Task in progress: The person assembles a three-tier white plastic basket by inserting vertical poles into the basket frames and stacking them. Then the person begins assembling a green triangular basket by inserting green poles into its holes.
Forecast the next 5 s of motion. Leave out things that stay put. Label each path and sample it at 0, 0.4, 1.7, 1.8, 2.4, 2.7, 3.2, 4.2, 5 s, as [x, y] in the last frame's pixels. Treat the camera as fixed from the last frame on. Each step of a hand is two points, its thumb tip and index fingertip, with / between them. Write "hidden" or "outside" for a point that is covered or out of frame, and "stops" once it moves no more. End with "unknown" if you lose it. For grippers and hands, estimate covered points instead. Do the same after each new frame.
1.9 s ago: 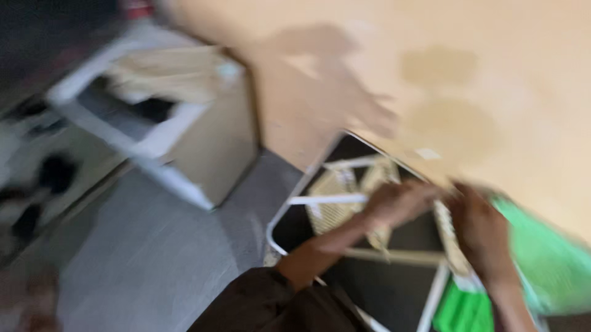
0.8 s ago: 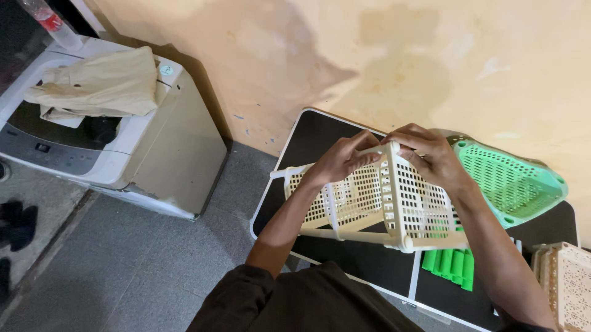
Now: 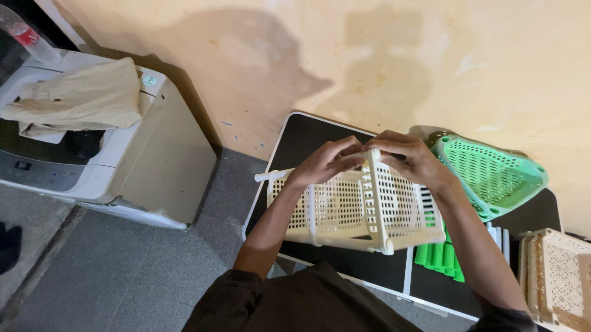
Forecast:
white three-tier plastic basket rack: [351, 203] [355, 196] [369, 172] [372, 173] [366, 174] [361, 181] [351, 185] [353, 198] [345, 193]
left hand: [363, 164]/[364, 156] [364, 154]/[362, 147] [338, 127]/[342, 109] [336, 126]/[337, 107] [339, 112]/[344, 93] [354, 116]/[362, 100] [370, 121]/[376, 102] [382, 164]/[389, 148] [385, 160]/[387, 145]
right hand: [377, 162]/[365, 147] [376, 141]/[365, 140] [385, 168]/[376, 161] [387, 162]/[378, 160] [367, 183]/[365, 158] [379, 189]/[355, 178] [379, 180]/[370, 165] [392, 165]/[401, 142] [403, 158]/[407, 139]

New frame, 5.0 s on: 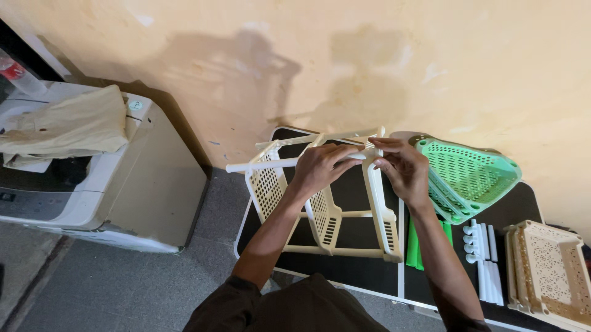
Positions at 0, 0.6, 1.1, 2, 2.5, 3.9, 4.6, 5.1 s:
white three-tier plastic basket rack: [323, 198] [316, 191] [317, 187] [301, 182] [299, 178] [326, 194] [326, 187] [325, 184]
left hand: [359, 164]/[359, 149] [351, 161]/[354, 144] [349, 158]/[351, 142] [315, 119]/[314, 109] [311, 115]/[312, 105] [354, 179]/[349, 167] [350, 172]/[353, 156] [353, 168]/[348, 159]
right hand: [374, 160]/[375, 143] [361, 161]/[363, 145] [358, 158]/[359, 140] [352, 215]/[343, 192] [355, 222]/[348, 208] [363, 168]/[362, 153] [365, 168]/[367, 151] [365, 162]/[374, 144]

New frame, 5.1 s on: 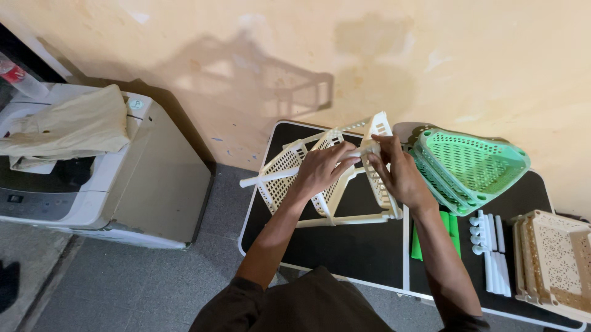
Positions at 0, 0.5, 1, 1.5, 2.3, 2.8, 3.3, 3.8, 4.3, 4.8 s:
white three-tier plastic basket rack: [328, 178] [320, 185] [313, 185] [319, 170] [329, 171] [331, 172] [340, 184] [338, 184] [337, 186] [351, 182]
left hand: [357, 161]/[351, 151] [358, 162]/[357, 153] [348, 149]/[345, 137] [335, 123]/[333, 120] [346, 115]/[344, 114] [354, 118]/[358, 98] [358, 185]/[354, 172] [357, 165]/[356, 153] [354, 164]/[353, 150] [351, 157]/[358, 135]
right hand: [369, 155]/[378, 135] [367, 156]/[375, 146] [362, 162]/[366, 128] [369, 185]/[359, 158] [356, 191]/[350, 170] [360, 189]/[360, 168] [365, 178]/[368, 165] [377, 156]/[380, 141] [369, 156]/[373, 142] [370, 147]/[367, 129]

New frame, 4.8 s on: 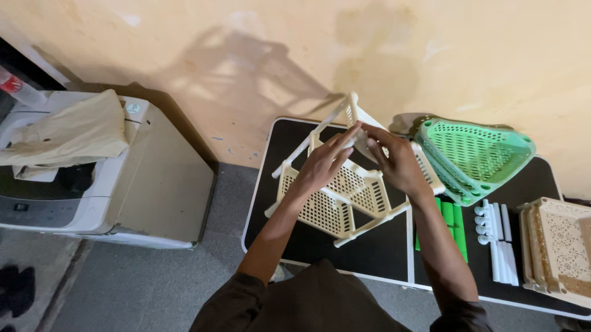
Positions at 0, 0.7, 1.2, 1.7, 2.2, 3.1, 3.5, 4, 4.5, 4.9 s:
white three-tier plastic basket rack: [349, 177] [354, 176] [347, 166] [341, 164] [343, 174] [346, 157] [335, 158] [335, 160] [336, 155] [336, 160]
left hand: [348, 151]/[354, 129] [349, 147]/[354, 123] [337, 143]/[335, 115] [346, 149]/[341, 124] [303, 137]/[297, 117] [300, 152]/[302, 132] [288, 159]/[291, 140] [288, 153]/[294, 139] [277, 166]/[282, 151] [297, 184]/[287, 168]
right hand: [366, 141]/[362, 123] [349, 140]/[356, 127] [343, 147]/[350, 126] [359, 146]/[357, 133] [431, 137]/[417, 135] [409, 161]/[411, 139] [392, 165]/[392, 143] [390, 164]/[390, 145] [403, 176]/[394, 159] [362, 196]/[368, 183]

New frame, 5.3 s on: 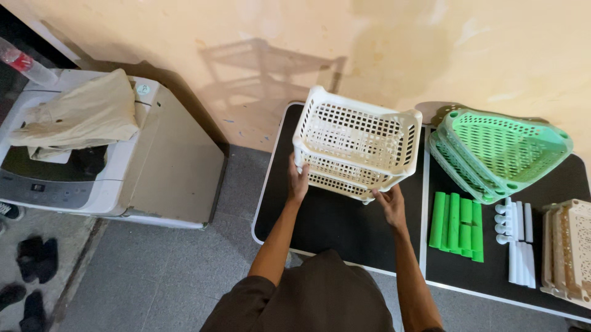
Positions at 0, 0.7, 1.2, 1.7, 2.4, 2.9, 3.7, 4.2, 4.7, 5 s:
white three-tier plastic basket rack: [353, 148] [348, 162] [369, 160] [387, 146] [358, 141] [352, 179] [364, 166] [368, 157] [366, 156] [363, 154]
left hand: [307, 162]/[299, 151] [305, 130]/[306, 118] [330, 119]/[325, 104] [350, 150]/[343, 134] [329, 152]/[331, 135] [302, 141]/[315, 134] [294, 133]/[307, 130] [316, 147]/[317, 133] [316, 138]/[319, 134] [303, 135]/[314, 134]
right hand: [375, 191]/[382, 177] [395, 172]/[385, 169] [395, 177]/[385, 169] [401, 178]/[393, 167] [394, 171]/[386, 161] [406, 166]/[400, 155] [409, 161]/[401, 152] [411, 150]/[399, 148] [417, 148]/[400, 152] [408, 151]/[396, 151]

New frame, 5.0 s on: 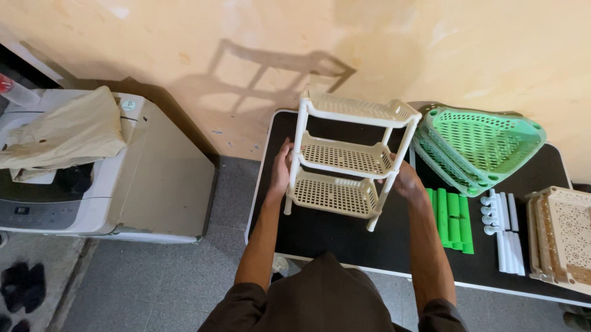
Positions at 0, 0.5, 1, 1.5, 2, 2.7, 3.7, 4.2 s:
white three-tier plastic basket rack: [346, 159] [348, 148] [354, 123] [356, 103] [350, 100] [349, 100] [358, 109] [358, 109]
left hand: [288, 144]/[299, 143] [299, 144]/[307, 145] [301, 134]/[308, 130] [304, 120]/[308, 116] [300, 115]/[305, 113] [299, 114]/[307, 114] [340, 172]/[340, 168] [404, 202]/[405, 195]
right hand: [391, 154]/[380, 155] [391, 152]/[383, 148] [385, 149]/[386, 135] [382, 137]/[385, 124] [375, 132]/[377, 122] [373, 128]/[371, 122] [388, 172]/[387, 164] [439, 202]/[438, 192]

